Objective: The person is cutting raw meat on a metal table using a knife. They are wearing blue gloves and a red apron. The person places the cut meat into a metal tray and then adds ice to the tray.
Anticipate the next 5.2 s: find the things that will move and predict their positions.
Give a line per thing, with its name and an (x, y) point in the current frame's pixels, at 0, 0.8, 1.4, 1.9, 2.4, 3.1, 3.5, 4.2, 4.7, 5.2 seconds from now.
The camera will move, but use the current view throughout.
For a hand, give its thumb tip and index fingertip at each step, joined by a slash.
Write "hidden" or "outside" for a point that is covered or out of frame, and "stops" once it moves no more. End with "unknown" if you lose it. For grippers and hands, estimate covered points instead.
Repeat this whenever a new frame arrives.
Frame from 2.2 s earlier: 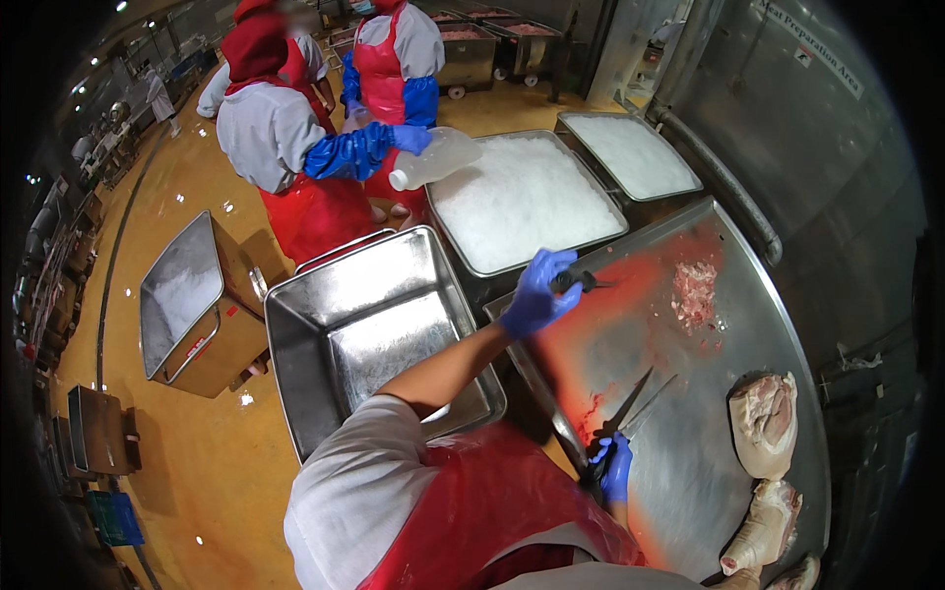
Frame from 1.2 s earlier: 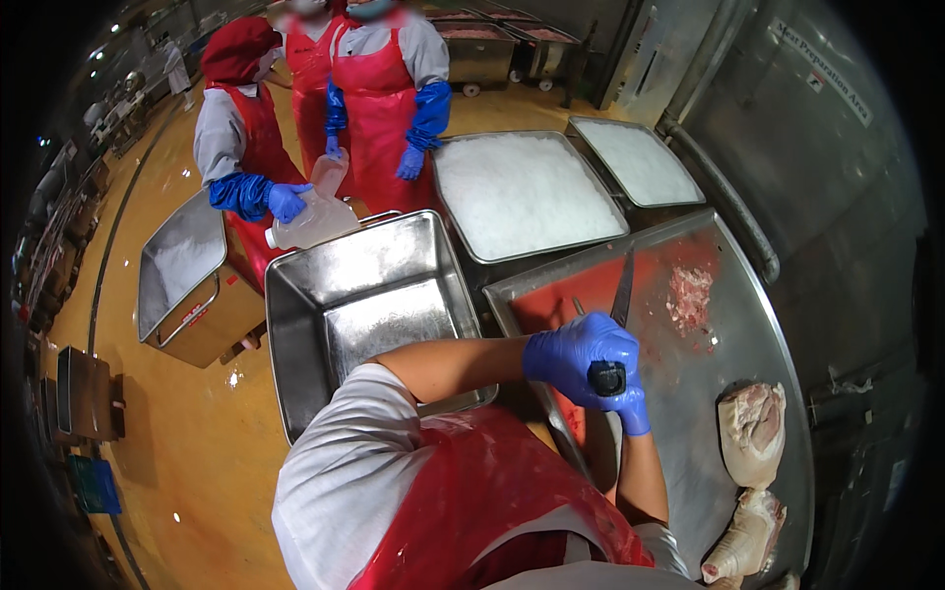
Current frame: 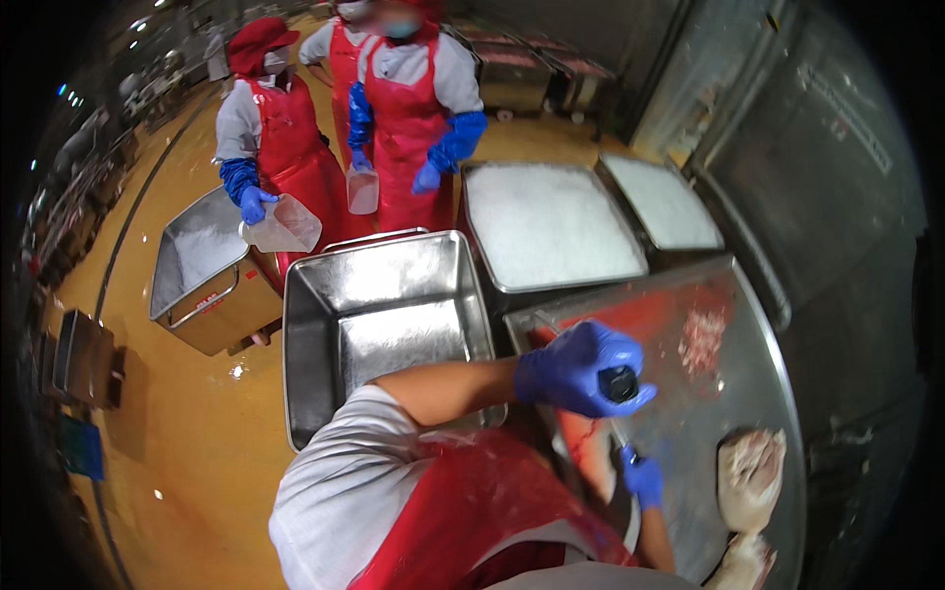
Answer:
black-handled honing steel: (614, 382) (632, 410) (595, 392) (598, 381) (602, 411) (597, 395) (574, 380) (576, 319) stops
black-handled butcher knife: (622, 440) (626, 388) (626, 337) hidden hidden (603, 437) (632, 396) (649, 454) (660, 530) (651, 583)
left hand: (650, 391)/(619, 377) (647, 423)/(627, 405) (621, 447)/(605, 426) (621, 433)/(609, 409) (635, 447)/(623, 426) (623, 430)/(617, 410) (609, 417)/(601, 398) (544, 398)/(562, 389) (600, 481)/(611, 481) (772, 451)/(774, 437)
right hand: (618, 444)/(624, 443) (576, 401)/(599, 387) (612, 368)/(600, 387) (600, 433)/(602, 435) (610, 450)/(610, 455) (578, 430)/(583, 417) (642, 407)/(650, 428) (644, 455)/(615, 472) (646, 533)/(633, 533) (643, 582)/(635, 579)

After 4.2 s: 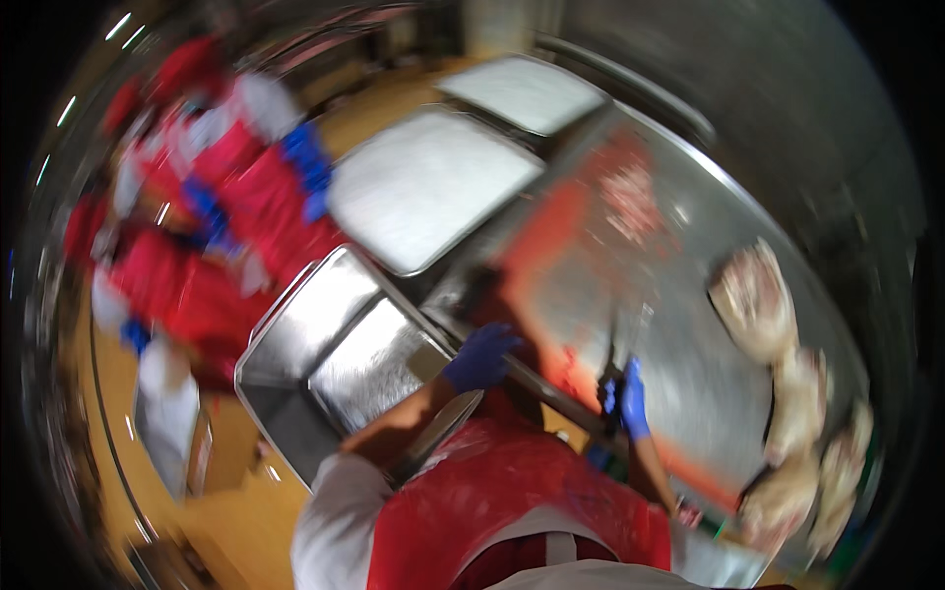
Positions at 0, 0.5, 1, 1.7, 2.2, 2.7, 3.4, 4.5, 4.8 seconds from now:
black-handled butcher knife: (638, 354) (694, 412) (718, 455) (768, 352) (695, 266) (698, 387) (684, 392) (679, 380) (674, 385)
large raw pork leg: (754, 301) (754, 301) (741, 291) (735, 357) (649, 342) (639, 328) hidden (641, 326) (642, 325)
left hand: (503, 362)/(514, 345) (604, 406)/(616, 398) (763, 272)/(757, 256) (737, 392)/(732, 369) (663, 330)/(656, 281) (686, 311)/(691, 275) unknown
right hand: (634, 358)/(614, 389) (682, 422)/(670, 428) (709, 460)/(700, 461) (757, 358)/(751, 353) (694, 275)/(691, 277) (696, 394)/(707, 375) (675, 408)/(694, 382) (669, 397)/(693, 367) (665, 409)/(689, 372)

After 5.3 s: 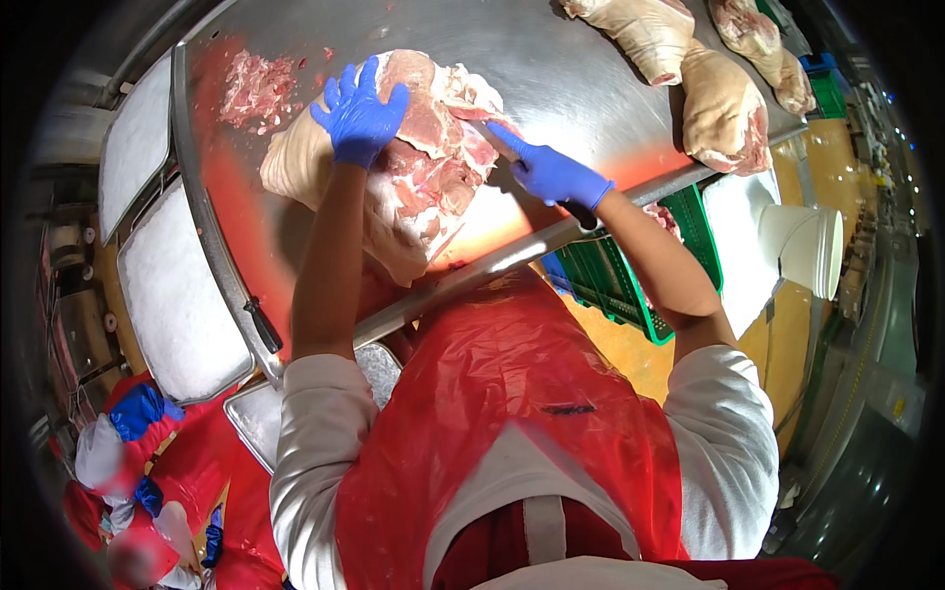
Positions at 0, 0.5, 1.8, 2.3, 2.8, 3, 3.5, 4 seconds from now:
black-handled butcher knife: (511, 153) (517, 156) (512, 266) (581, 143) (575, 158) (552, 159) (486, 142) (441, 116)
large raw pork leg: (393, 156) (397, 158) (389, 163) (414, 145) (404, 179) (406, 157) (408, 155) (392, 156)
left hand: (404, 90)/(370, 60) (387, 89)/(355, 62) (388, 215)/(332, 210) (461, 138)/(461, 85) (429, 114)/(415, 108) (450, 94)/(447, 88) (466, 84)/(463, 82) (389, 71)/(387, 52)
right hand: (514, 168)/(489, 123) (527, 174)/(500, 138) (509, 284)/(495, 237) (582, 178)/(587, 139) (597, 195)/(588, 154) (580, 187)/(557, 146) (523, 166)/(484, 130) (460, 134)/(430, 105)

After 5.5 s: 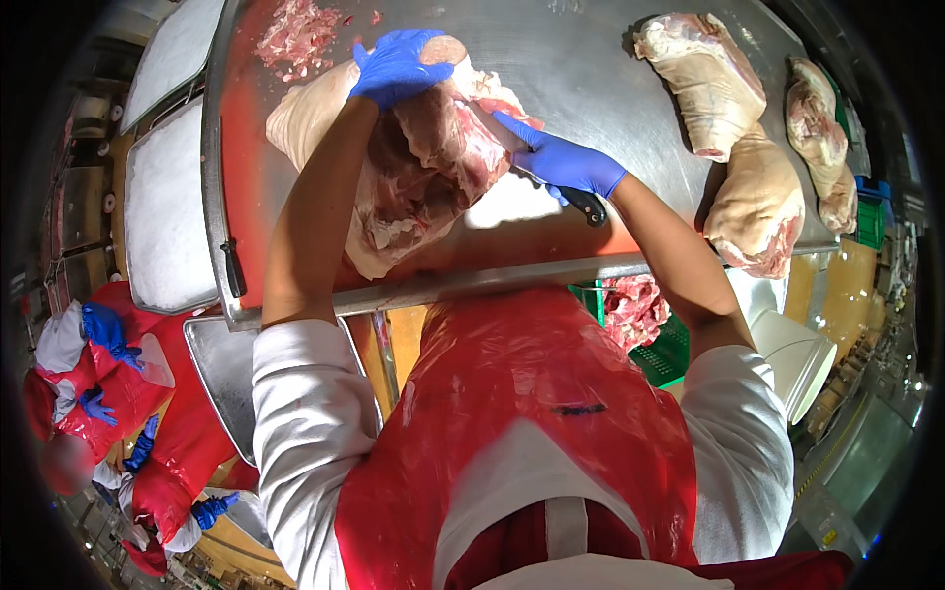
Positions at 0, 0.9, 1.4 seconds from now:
black-handled butcher knife: (523, 155) (530, 204) (531, 244)
left hand: (448, 70)/(436, 36) (451, 63)/(439, 36) (451, 62)/(453, 49)
right hand: (514, 162)/(496, 118) (525, 211)/(500, 170) (531, 263)/(513, 209)

